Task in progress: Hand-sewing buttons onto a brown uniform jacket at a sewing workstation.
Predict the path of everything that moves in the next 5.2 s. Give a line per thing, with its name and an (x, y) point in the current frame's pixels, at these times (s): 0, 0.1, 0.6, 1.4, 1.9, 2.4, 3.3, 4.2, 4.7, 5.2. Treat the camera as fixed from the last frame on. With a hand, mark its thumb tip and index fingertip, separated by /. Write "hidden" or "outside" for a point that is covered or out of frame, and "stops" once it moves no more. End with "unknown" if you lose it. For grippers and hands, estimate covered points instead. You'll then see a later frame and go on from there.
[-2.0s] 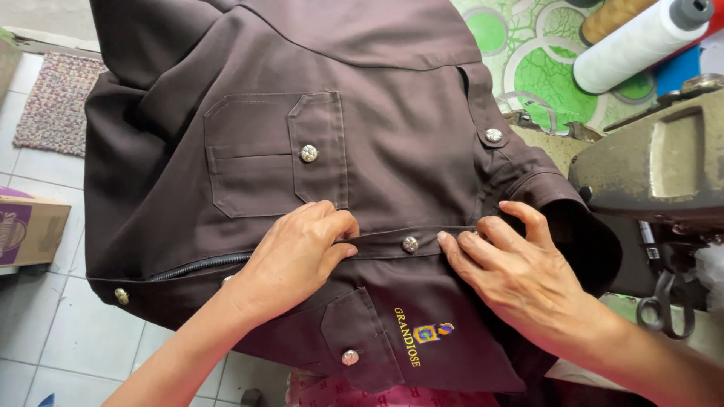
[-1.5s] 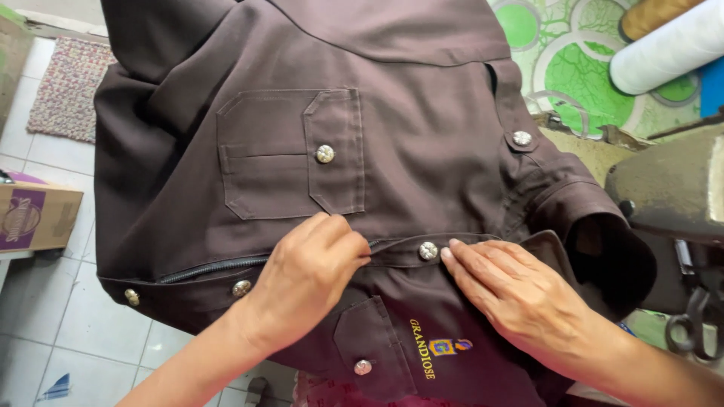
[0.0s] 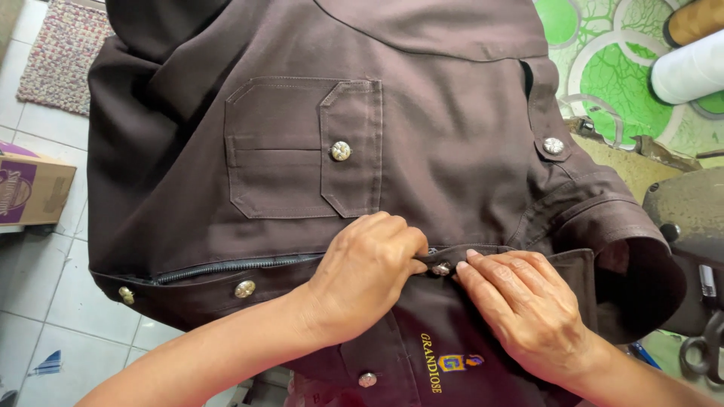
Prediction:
left hand: (422, 265)/(413, 259) (420, 265)/(413, 255) (416, 257)/(411, 252) (419, 261)/(414, 255) (420, 256)/(408, 257) (419, 257)/(408, 255) (418, 253)/(413, 270) (451, 337)/(449, 336) (410, 285)/(403, 279) (417, 256)/(408, 267)
right hand: (470, 285)/(462, 267) (476, 289)/(462, 267) (485, 284)/(483, 258) (516, 307)/(493, 258) (517, 294)/(486, 257) (508, 295)/(473, 262) (506, 296)/(465, 262) (498, 300)/(459, 265) stops

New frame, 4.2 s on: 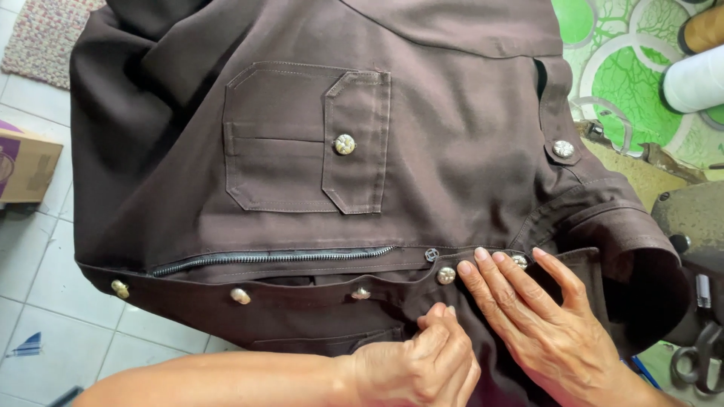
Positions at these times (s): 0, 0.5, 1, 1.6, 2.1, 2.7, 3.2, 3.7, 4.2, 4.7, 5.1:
left hand: (454, 342)/(451, 340) (413, 286)/(408, 280) (423, 258)/(413, 268) (430, 264)/(422, 257) (425, 257)/(419, 255) (426, 258)/(425, 251) (430, 260)/(427, 257) (427, 258)/(421, 252) (426, 276)/(422, 259) (364, 299)/(361, 320) (364, 311)/(368, 306)
right hand: (503, 306)/(465, 268) (500, 304)/(464, 266) (500, 308)/(465, 268) (503, 309)/(470, 271) (506, 311)/(473, 269) (535, 275)/(536, 252) (518, 288)/(546, 271) (520, 282)/(543, 265) (442, 258)/(451, 252) stops

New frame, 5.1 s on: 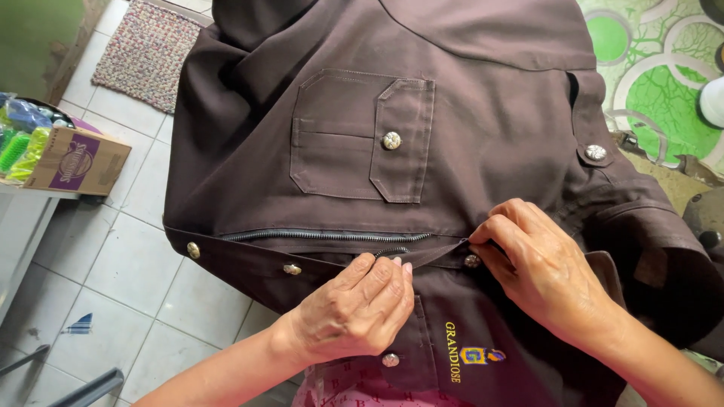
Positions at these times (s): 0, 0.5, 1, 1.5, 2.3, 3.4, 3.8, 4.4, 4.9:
brown uniform jacket: (409, 187) (408, 189) (389, 204) (383, 227) (406, 219) (390, 230) (396, 219) stops
left hand: (403, 273)/(407, 272) (347, 289)/(361, 269) (227, 286)/(228, 286) (187, 282)/(183, 296) (208, 283)/(191, 279) (201, 315)/(212, 326) (200, 283)/(172, 285) (198, 286)/(169, 274) (204, 295)/(184, 267)
right hand: (475, 246)/(480, 239) (476, 248)/(480, 242) (472, 253)/(473, 246) (399, 244)/(360, 224) (225, 268)/(210, 279) (230, 261)/(219, 251) (205, 279)/(186, 272) (201, 271)/(182, 272) (186, 271)/(187, 270)

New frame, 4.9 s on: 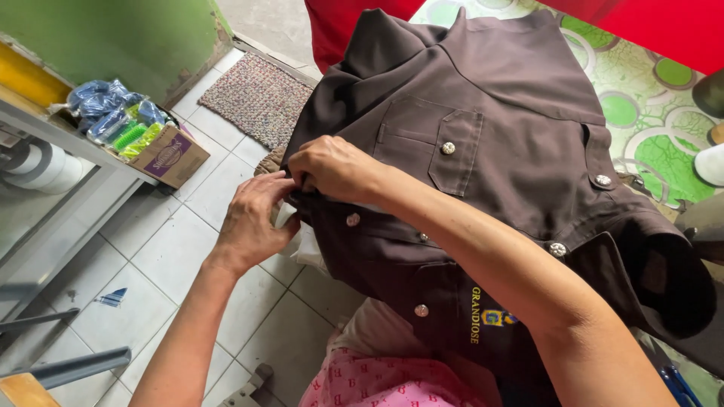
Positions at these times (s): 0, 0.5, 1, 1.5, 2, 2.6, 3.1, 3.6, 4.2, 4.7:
brown uniform jacket: (456, 185) (464, 183) (471, 183) (472, 172) (461, 181) stops
left hand: (299, 215)/(295, 188) (303, 189)/(306, 184) (305, 184)/(308, 184) (388, 194)/(410, 182) (450, 225)/(469, 206) (485, 230)/(489, 214) (480, 209)/(478, 223) (500, 217)/(489, 219) (490, 217)/(489, 218) (485, 218)/(483, 221)
right hand: (299, 188)/(301, 186) (372, 200)/(372, 201) (480, 227)/(485, 229) (563, 245)/(561, 224) (575, 283)/(570, 249) (574, 284)/(578, 240) (576, 280)/(557, 248) (534, 240)/(547, 242) (557, 253)/(545, 233) (551, 272)/(532, 241)

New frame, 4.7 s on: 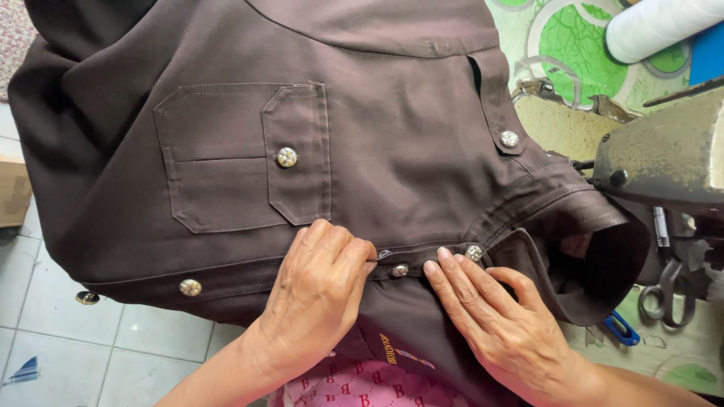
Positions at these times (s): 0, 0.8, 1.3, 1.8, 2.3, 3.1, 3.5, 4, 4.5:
left hand: (365, 253)/(364, 263) (422, 255)/(417, 276) (417, 256)/(414, 261) (413, 246)/(406, 250) (379, 251)/(379, 244) (303, 262)/(340, 256) (355, 296)/(345, 283) (375, 319)/(343, 280) (327, 268)/(326, 265)
right hand: (463, 303)/(432, 267) (452, 268)/(464, 265) (447, 250)/(458, 253) (453, 245)/(452, 238) (448, 300)/(417, 263) (446, 289)/(403, 263) (450, 293)/(404, 264) (448, 290)/(404, 263) (455, 293)/(403, 263)

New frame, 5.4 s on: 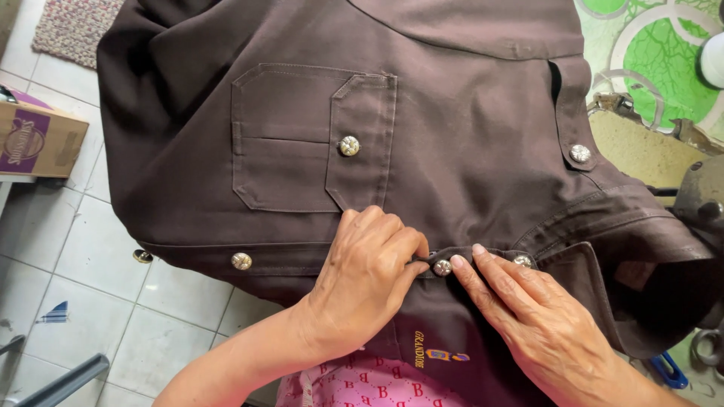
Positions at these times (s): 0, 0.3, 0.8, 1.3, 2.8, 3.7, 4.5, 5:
left hand: (422, 260)/(415, 260) (430, 275)/(416, 292) (419, 245)/(416, 262) (435, 291)/(426, 297) (434, 283)/(435, 279) (435, 243)/(417, 257) (431, 250)/(425, 254) (429, 252)/(423, 255)
right hand: (498, 299)/(460, 266) (498, 303)/(459, 266) (492, 301)/(458, 265) (495, 303)/(461, 269) (475, 287)/(462, 267) (478, 270)/(474, 250) (523, 270)/(538, 263) (502, 269)/(497, 276)

